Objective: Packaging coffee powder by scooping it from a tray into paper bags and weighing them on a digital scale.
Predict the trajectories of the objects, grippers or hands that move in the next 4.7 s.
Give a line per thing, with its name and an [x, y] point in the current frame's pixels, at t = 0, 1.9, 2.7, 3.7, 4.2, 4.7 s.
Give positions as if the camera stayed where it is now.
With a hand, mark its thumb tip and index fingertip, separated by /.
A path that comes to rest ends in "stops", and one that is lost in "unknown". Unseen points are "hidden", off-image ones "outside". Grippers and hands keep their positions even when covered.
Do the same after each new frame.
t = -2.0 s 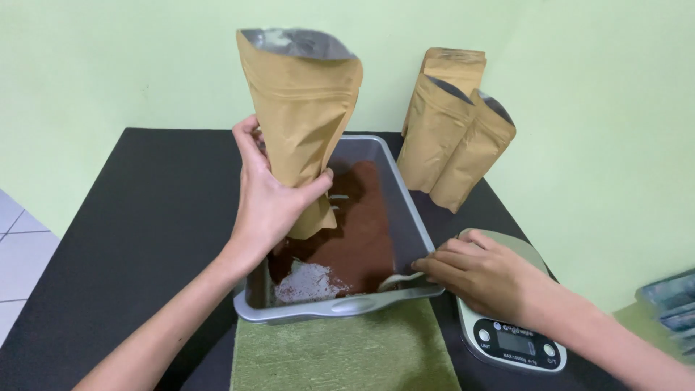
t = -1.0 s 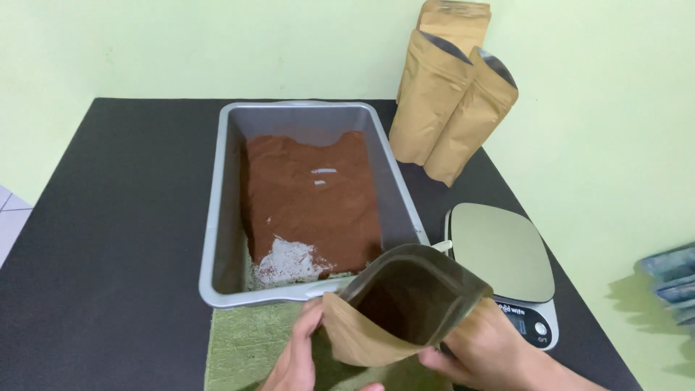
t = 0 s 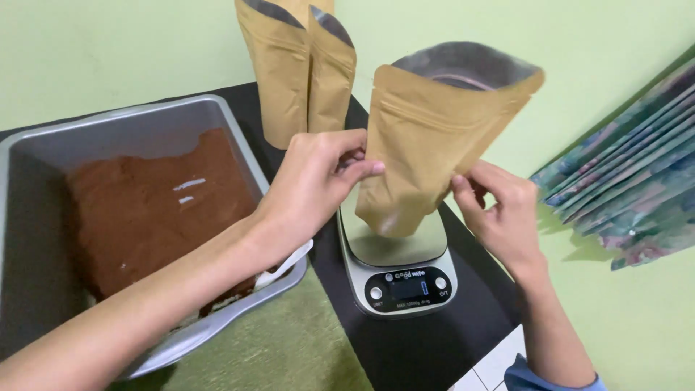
brown paper pouch: [434, 141] [426, 150] [125, 78] [7, 60] [22, 72] [12, 75]
white plastic spoon: [287, 264] [287, 264] [287, 264] [210, 202] [206, 206] [193, 174]
right hand: [459, 177]/[469, 201] [452, 196]/[462, 164] [175, 169]/[212, 193] [264, 198]/[237, 194] [236, 215]/[238, 204] [219, 174]/[228, 182]

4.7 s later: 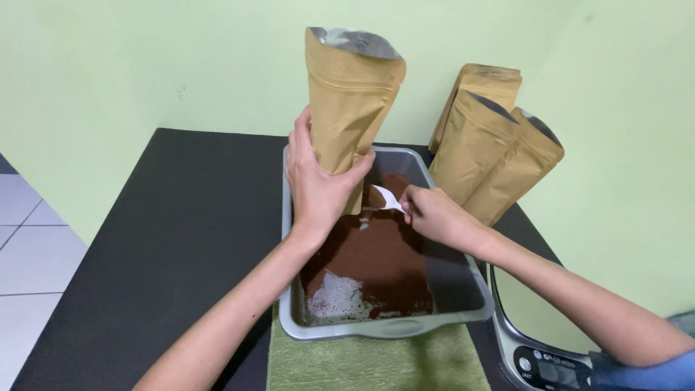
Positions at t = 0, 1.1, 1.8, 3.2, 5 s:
brown paper pouch: [349, 114] [374, 144] [431, 143] [644, 309] [598, 242]
white plastic spoon: [392, 202] [494, 73] [449, 298] stops
left hand: [373, 160]/[314, 106] [386, 184]/[348, 131] [486, 221]/[402, 120] [573, 314]/[567, 322] unknown
right hand: [406, 208]/[408, 216] [527, 97]/[528, 100] [461, 248]/[455, 239] [663, 350]/[648, 341] outside/[574, 390]

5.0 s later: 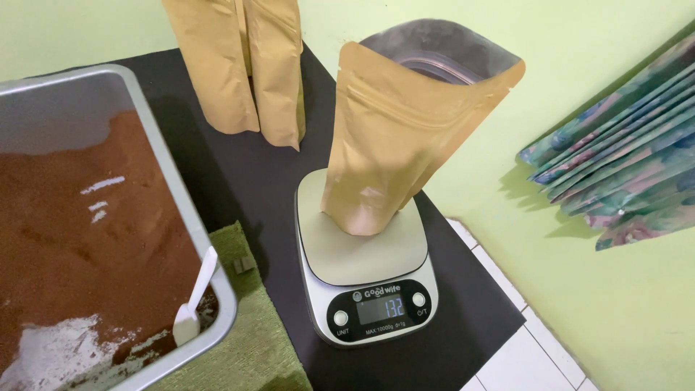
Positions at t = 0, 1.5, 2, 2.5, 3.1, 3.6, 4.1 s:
brown paper pouch: [405, 133] [404, 133] [339, 45] outside outside outside outside
white plastic spoon: [198, 293] [198, 293] [198, 293] [198, 293] [194, 274] [109, 214] [74, 149]
right hand: [385, 363]/[394, 330] [409, 194]/[400, 176] [362, 140]/[376, 169] outside/[3, 282] [209, 261]/[218, 256] [145, 213]/[153, 211] [93, 148]/[123, 158]

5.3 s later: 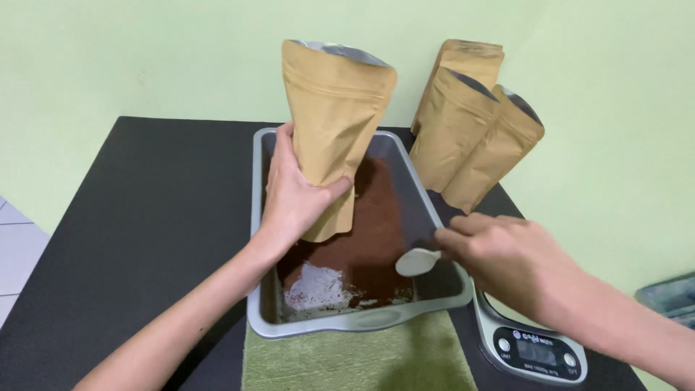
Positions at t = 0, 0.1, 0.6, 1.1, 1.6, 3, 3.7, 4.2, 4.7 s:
brown paper pouch: [332, 133] [326, 133] [315, 110] [314, 109] [360, 154] [398, 248] [415, 341] [431, 367] [605, 305]
white plastic spoon: [429, 258] [427, 277] [378, 223] [375, 203] [475, 72] hidden [478, 283] stops
left hand: [348, 180]/[304, 125] [348, 179]/[302, 122] [344, 166]/[289, 118] [339, 163]/[281, 113] [357, 203]/[328, 141] outside/[406, 250] [385, 349]/[389, 345] [401, 385]/[404, 369] [577, 317]/[540, 329]
right hand: [450, 248]/[448, 243] [441, 261]/[440, 261] [406, 228]/[399, 219] [395, 195]/[396, 206] [507, 76]/[502, 93] [479, 383]/[464, 345] [473, 369]/[474, 366] [498, 388]/[485, 375] [667, 334]/[678, 355]

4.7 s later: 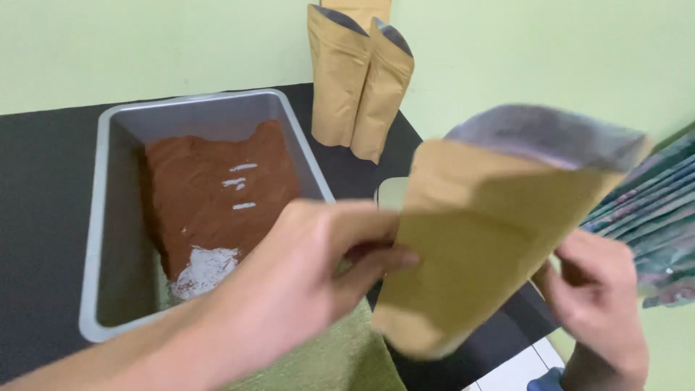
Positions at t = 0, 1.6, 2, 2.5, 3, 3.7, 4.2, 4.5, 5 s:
brown paper pouch: [494, 234] [466, 164] [466, 164] [474, 157] [467, 169] [322, 300] [320, 314] stops

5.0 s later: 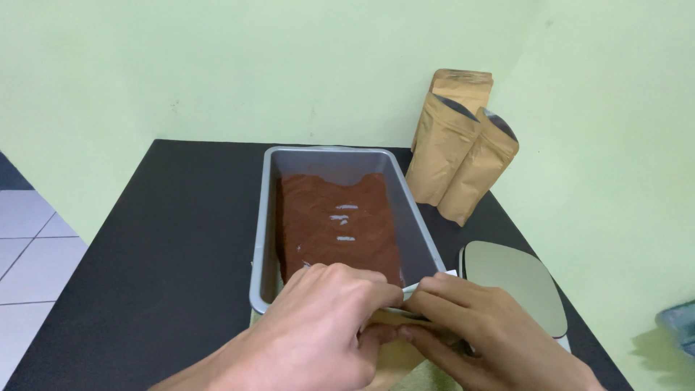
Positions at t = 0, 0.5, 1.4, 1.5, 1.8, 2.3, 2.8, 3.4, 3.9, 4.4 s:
brown paper pouch: [397, 348] [383, 338] [389, 348] [393, 349] [395, 351] [388, 342] [395, 347] [378, 350] [389, 351] [384, 344]
left hand: [363, 330]/[360, 333] [347, 305]/[337, 321] [395, 325]/[376, 315] [402, 329]/[370, 331] [376, 314]/[361, 328] [352, 321]/[324, 333] [357, 319]/[350, 331] [348, 330]/[333, 342] [346, 323]/[339, 344] [349, 326]/[316, 343]
right hand: [403, 329]/[407, 326] [408, 312]/[420, 315] [414, 336]/[415, 314] [421, 335]/[436, 327] [417, 322]/[437, 320] [441, 320]/[460, 321] [417, 322]/[437, 328] [388, 350]/[394, 322] [404, 332]/[417, 337] [431, 326]/[452, 329]

